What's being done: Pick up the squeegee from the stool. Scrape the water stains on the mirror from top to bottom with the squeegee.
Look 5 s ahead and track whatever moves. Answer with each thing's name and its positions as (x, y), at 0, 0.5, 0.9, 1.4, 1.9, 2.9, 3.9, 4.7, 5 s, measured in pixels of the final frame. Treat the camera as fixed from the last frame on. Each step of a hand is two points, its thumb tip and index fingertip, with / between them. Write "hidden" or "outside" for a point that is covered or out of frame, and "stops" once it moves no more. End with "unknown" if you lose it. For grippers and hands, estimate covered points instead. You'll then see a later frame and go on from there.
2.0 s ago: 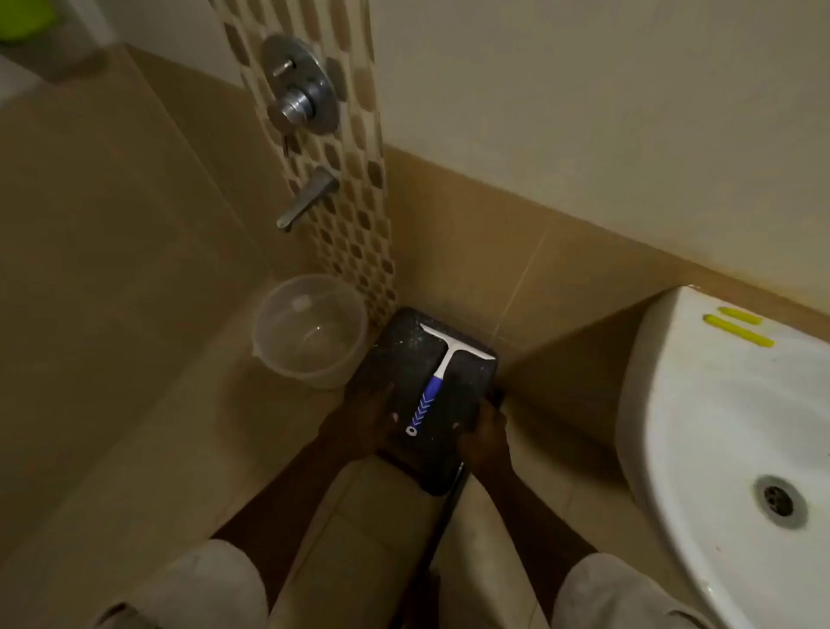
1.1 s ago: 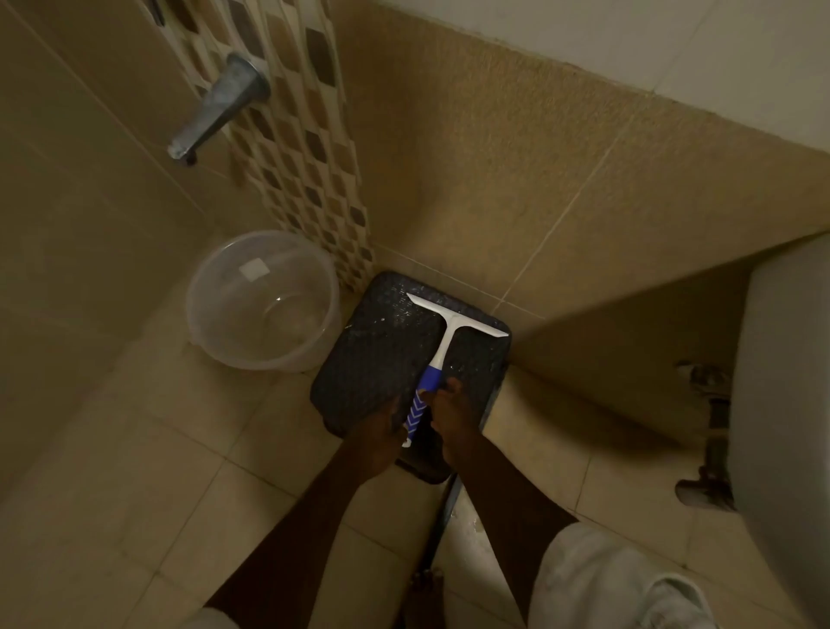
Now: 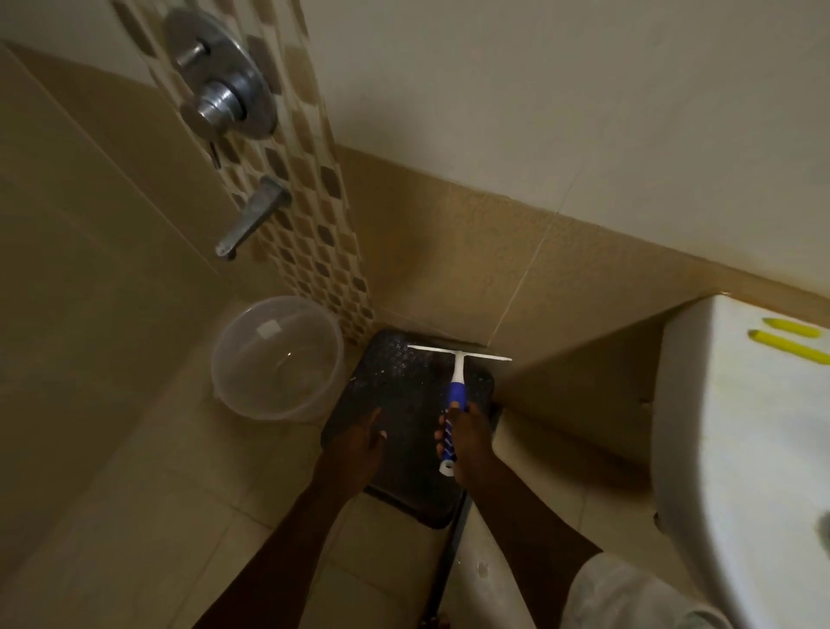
white squeegee with blue handle: (458, 385) (512, 377) (634, 353) hidden hidden hidden hidden hidden hidden
left hand: (383, 432)/(378, 403) (418, 405)/(406, 355) (473, 414)/(446, 330) unknown
right hand: (453, 405)/(452, 404) (510, 404)/(500, 400) (619, 394)/(592, 396) unknown

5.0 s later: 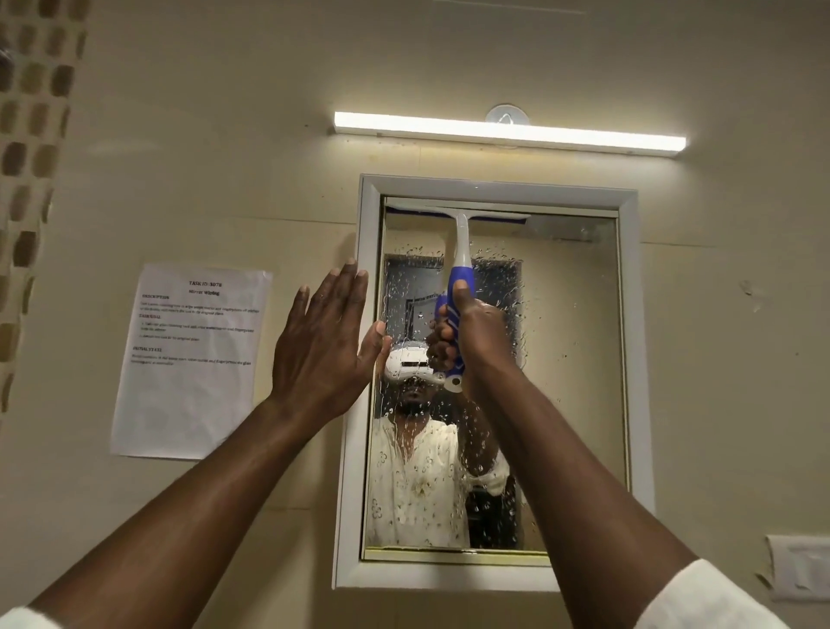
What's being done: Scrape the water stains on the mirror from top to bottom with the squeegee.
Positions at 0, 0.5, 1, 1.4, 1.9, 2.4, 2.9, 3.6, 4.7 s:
white squeegee with blue handle: (463, 267) (457, 296) (455, 332) (453, 366) (449, 409) (451, 452) (452, 502) (452, 567) outside
left hand: (379, 323)/(359, 267) (371, 336)/(354, 279) (378, 361)/(359, 304) (371, 376)/(352, 321) (367, 410)/(349, 354) (362, 434)/(343, 375) (367, 451)/(347, 390) (342, 514)/(330, 452) (339, 584)/(324, 516)
right hand: (457, 284)/(441, 311) (454, 310)/(435, 334) (451, 347)/(435, 374) (449, 383)/(433, 410) (447, 428)/(431, 450) (444, 472)/(431, 499) (447, 526)/(433, 559) (442, 594)/outside outside

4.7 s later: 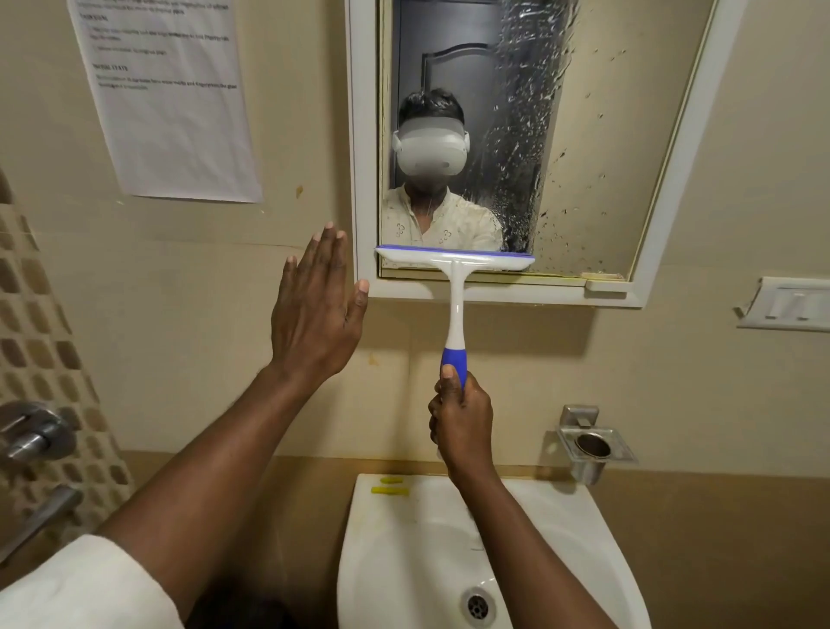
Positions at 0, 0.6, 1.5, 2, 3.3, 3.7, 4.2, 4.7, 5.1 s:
white squeegee with blue handle: (455, 346) (454, 364) (510, 127) outside outside outside outside outside outside
left hand: (358, 282)/(339, 232) (361, 286)/(342, 234) (398, 88)/(369, 9) outside (438, 39)/outside (453, 5)/outside (446, 20)/outside (445, 70)/outside (434, 54)/outside
right hand: (444, 366)/(436, 392) (444, 384)/(435, 408) (501, 151)/(476, 188) outside outside outside outside outside outside

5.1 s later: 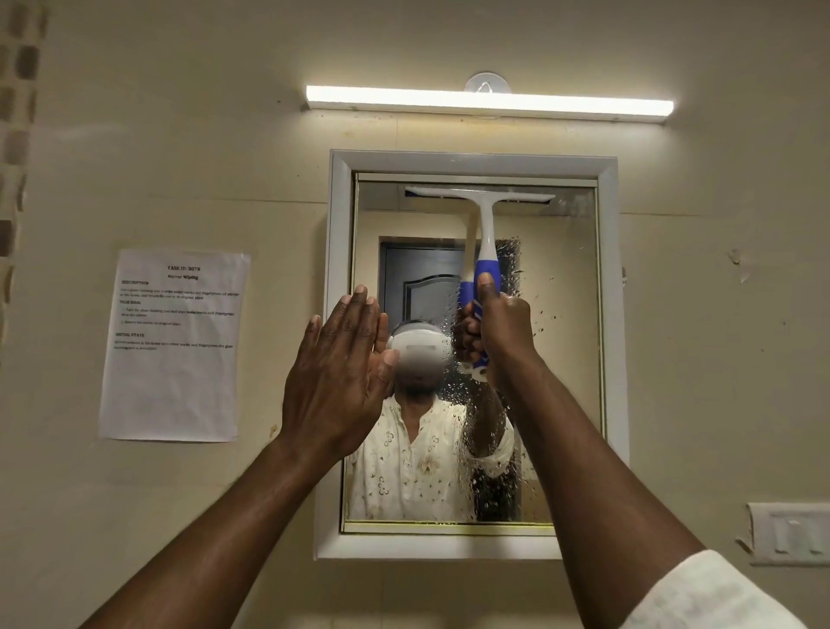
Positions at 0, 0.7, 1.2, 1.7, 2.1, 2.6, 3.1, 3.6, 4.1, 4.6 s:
white squeegee with blue handle: (488, 261) (490, 298) (489, 326) (488, 359) (489, 394) (490, 429) (492, 474) (491, 517) (490, 591) (490, 619)
left hand: (388, 352)/(373, 300) (400, 376)/(388, 323) (403, 384)/(385, 330) (402, 395)/(383, 339) (405, 403)/(389, 346) (398, 431)/(384, 374) (399, 458)/(386, 399) (394, 481)/(382, 420) (390, 512)/(378, 452) (389, 540)/(375, 477)
right hand: (484, 276)/(467, 304) (488, 313)/(470, 340) (487, 341)/(469, 369) (485, 374)/(468, 402) (485, 410)/(469, 438) (484, 447)/(469, 479) (487, 493)/(474, 528) (486, 534)/(475, 580) (485, 615)/outside outside

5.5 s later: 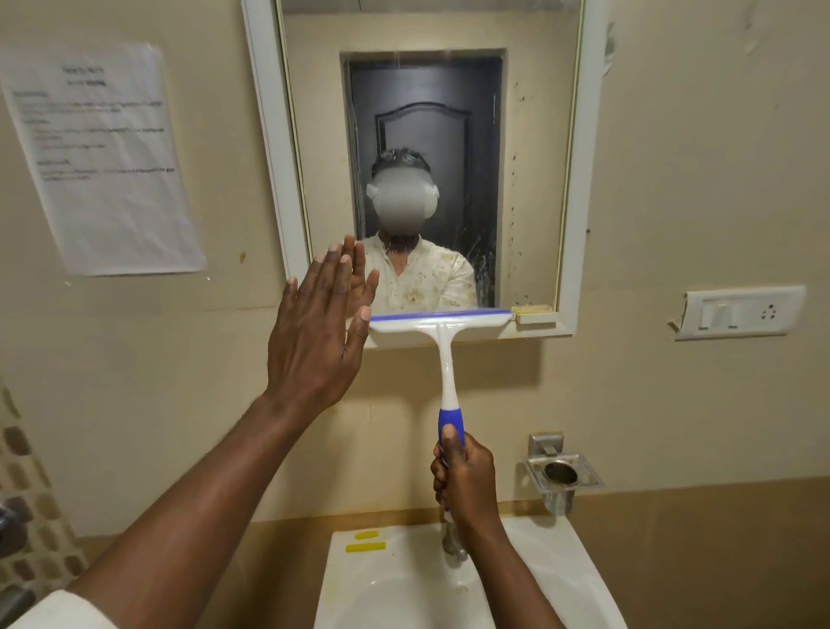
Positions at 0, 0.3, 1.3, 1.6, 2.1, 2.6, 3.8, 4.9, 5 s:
white squeegee with blue handle: (450, 406) (459, 322) (510, 6) (509, 4) (506, 20) (506, 60) (501, 171) (503, 299) (502, 308)
left hand: (360, 308)/(345, 253) (363, 247)/(344, 182) (407, 117)/(382, 25) (404, 88)/(380, 7) (404, 140)/(384, 68) (403, 146)/(385, 88) (415, 199)/(396, 146) (430, 261)/(415, 206) (431, 267)/(415, 213)
right hand: (443, 424)/(437, 458) (453, 343)/(444, 376) (507, 28)/(480, 72) (508, 27)/(480, 75) (503, 41)/(479, 83) (502, 81)/(478, 116) (497, 188)/(474, 213) (498, 314)/(482, 343) (497, 326)/(480, 353)

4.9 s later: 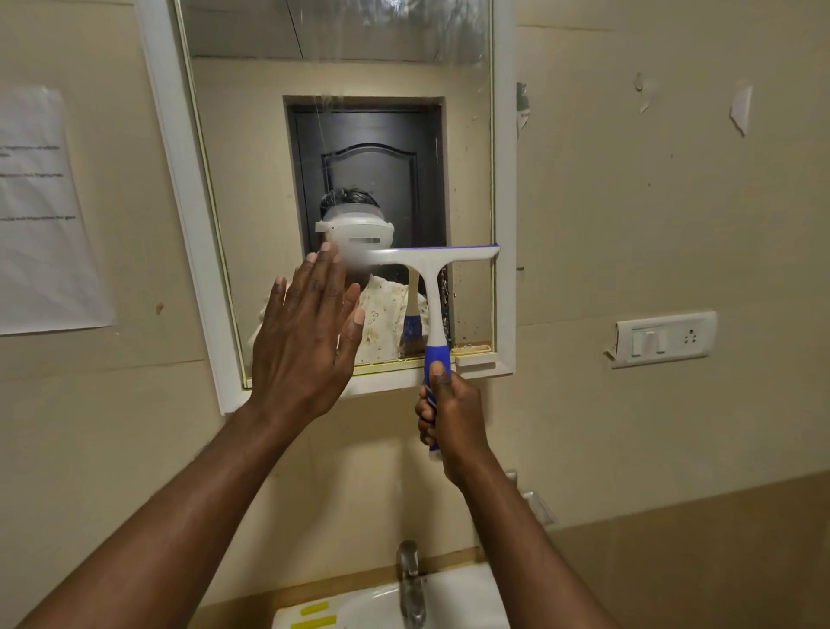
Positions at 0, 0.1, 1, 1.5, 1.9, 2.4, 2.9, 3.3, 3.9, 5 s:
white squeegee with blue handle: (437, 344) (437, 354) (440, 420) (442, 438) (445, 448) (447, 452) (448, 449) (428, 415) (346, 134) (292, 18)
left hand: (356, 310)/(338, 253) (356, 317)/(338, 260) (355, 364)/(340, 309) (355, 376)/(338, 321) (358, 381)/(343, 324) (357, 386)/(340, 327) (334, 377)/(316, 314) (317, 354)/(297, 292) (249, 250)/(219, 179) (181, 115)/(135, 29)
right hand: (432, 360)/(420, 390) (433, 373)/(418, 401) (435, 438)/(424, 471) (437, 455)/(428, 492) (441, 466)/(433, 502) (443, 474)/(437, 508) (444, 471)/(438, 507) (413, 441)/(419, 457) (354, 170)/(374, 147) (338, 27)/outside

